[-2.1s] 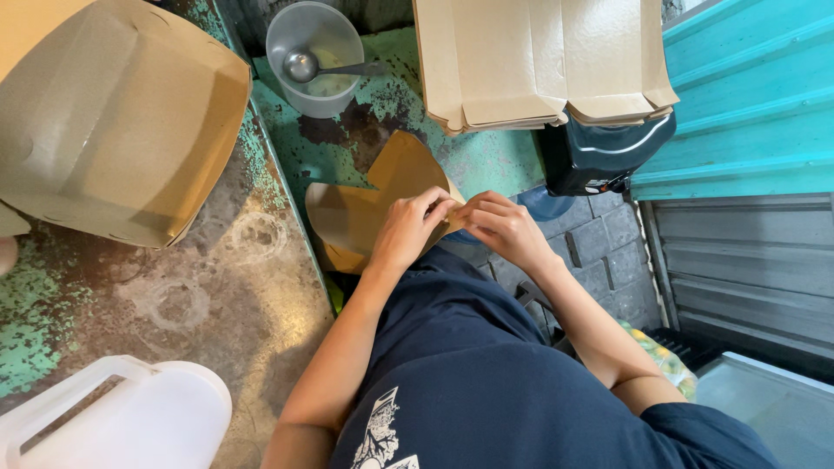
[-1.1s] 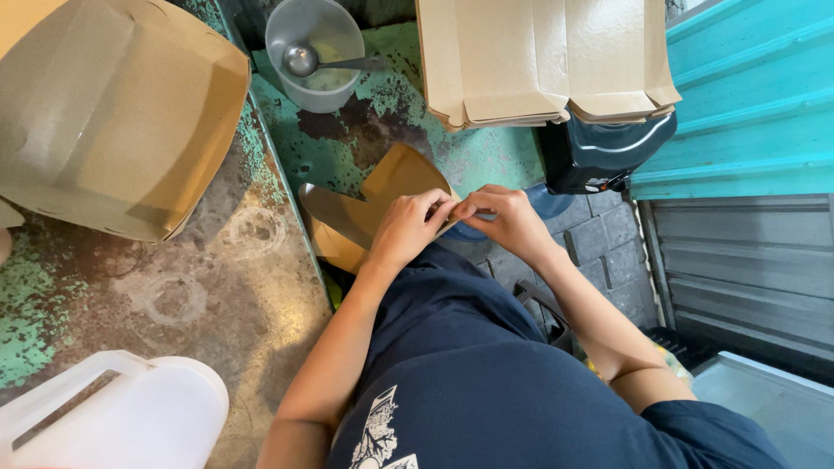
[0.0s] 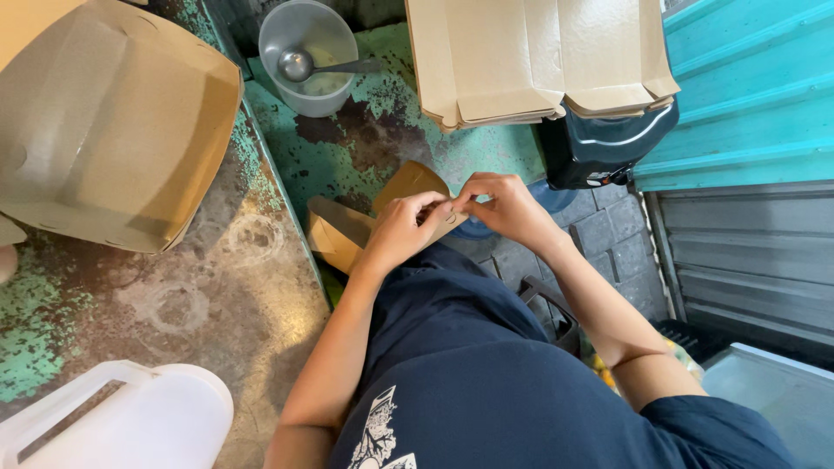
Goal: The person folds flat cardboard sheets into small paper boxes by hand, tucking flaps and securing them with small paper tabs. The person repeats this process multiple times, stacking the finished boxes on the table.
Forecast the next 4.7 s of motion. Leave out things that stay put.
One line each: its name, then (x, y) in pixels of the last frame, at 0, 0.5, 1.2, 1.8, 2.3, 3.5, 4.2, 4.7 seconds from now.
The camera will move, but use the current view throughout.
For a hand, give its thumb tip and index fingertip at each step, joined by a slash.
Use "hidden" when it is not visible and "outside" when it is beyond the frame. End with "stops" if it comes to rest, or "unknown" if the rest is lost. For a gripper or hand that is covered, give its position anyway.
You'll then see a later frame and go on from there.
brown folded cardboard box: (373, 227) (362, 232) (432, 224) (441, 223) (454, 224) (150, 89) (66, 53) (126, 56)
left hand: (451, 205)/(449, 203) (444, 204)/(437, 205) (410, 194)/(415, 195) (370, 171)/(381, 188) (332, 142)/(360, 139) (87, 189)/(89, 175) (74, 216)/(19, 181) (131, 187)/(87, 177)
right hand: (464, 207)/(460, 203) (455, 211)/(445, 191) (479, 182)/(483, 193) (519, 183)/(517, 192) (552, 206)/(529, 192) (271, 20)/(252, 13) outside outside

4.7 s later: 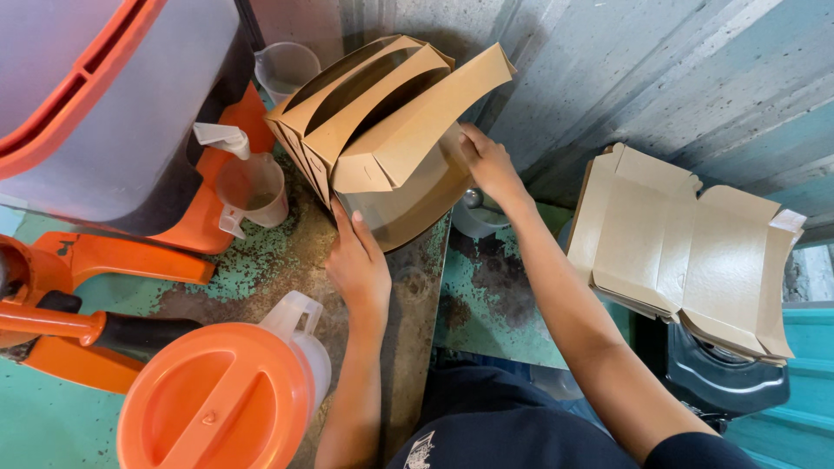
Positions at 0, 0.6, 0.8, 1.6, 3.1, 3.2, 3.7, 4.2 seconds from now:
brown folded cardboard box: (410, 156) (414, 159) (416, 164) (399, 161) (394, 175) stops
brown die-cut cardboard sheet: (685, 248) (685, 248) (685, 248) (685, 248) (660, 248) (661, 247) (689, 244) (767, 268)
left hand: (358, 218)/(335, 201) (364, 225)/(340, 205) (366, 234)/(336, 208) (351, 230)/(322, 206) (546, 261)/(525, 233) (554, 261)/(534, 226) (557, 240)/(550, 232) (563, 250)/(559, 214)
right hand: (461, 134)/(458, 122) (465, 139)/(460, 126) (465, 150)/(459, 135) (388, 212)/(368, 195) (702, 323)/(752, 333) (700, 324)/(748, 332) (753, 325)/(771, 331) outside

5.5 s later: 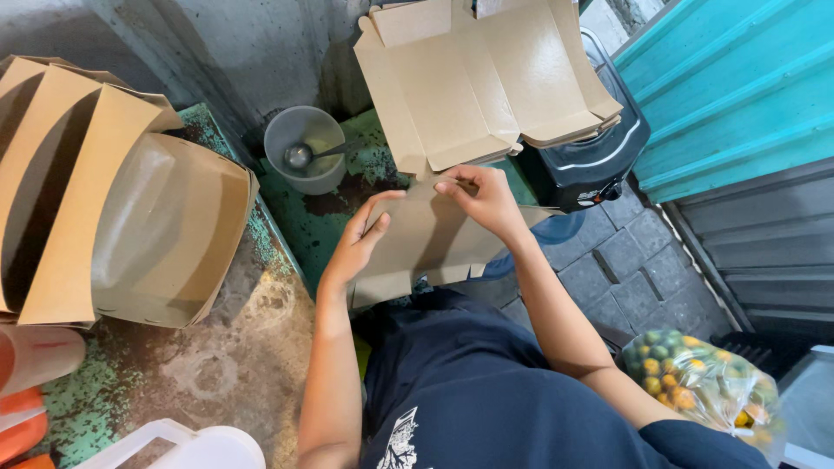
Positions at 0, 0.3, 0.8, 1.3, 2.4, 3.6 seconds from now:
brown die-cut cardboard sheet: (430, 234) (427, 239) (428, 234) (432, 251) (414, 243) (413, 253)
left hand: (390, 216)/(401, 200) (388, 215)/(399, 203) (384, 212)/(387, 191) (376, 203)/(370, 205) (381, 208)/(376, 188) (373, 199)/(377, 195)
right hand: (441, 185)/(445, 182) (437, 189)/(442, 184) (427, 197)/(427, 185) (431, 220)/(415, 207) (413, 195)/(398, 209) (378, 186)/(392, 188)

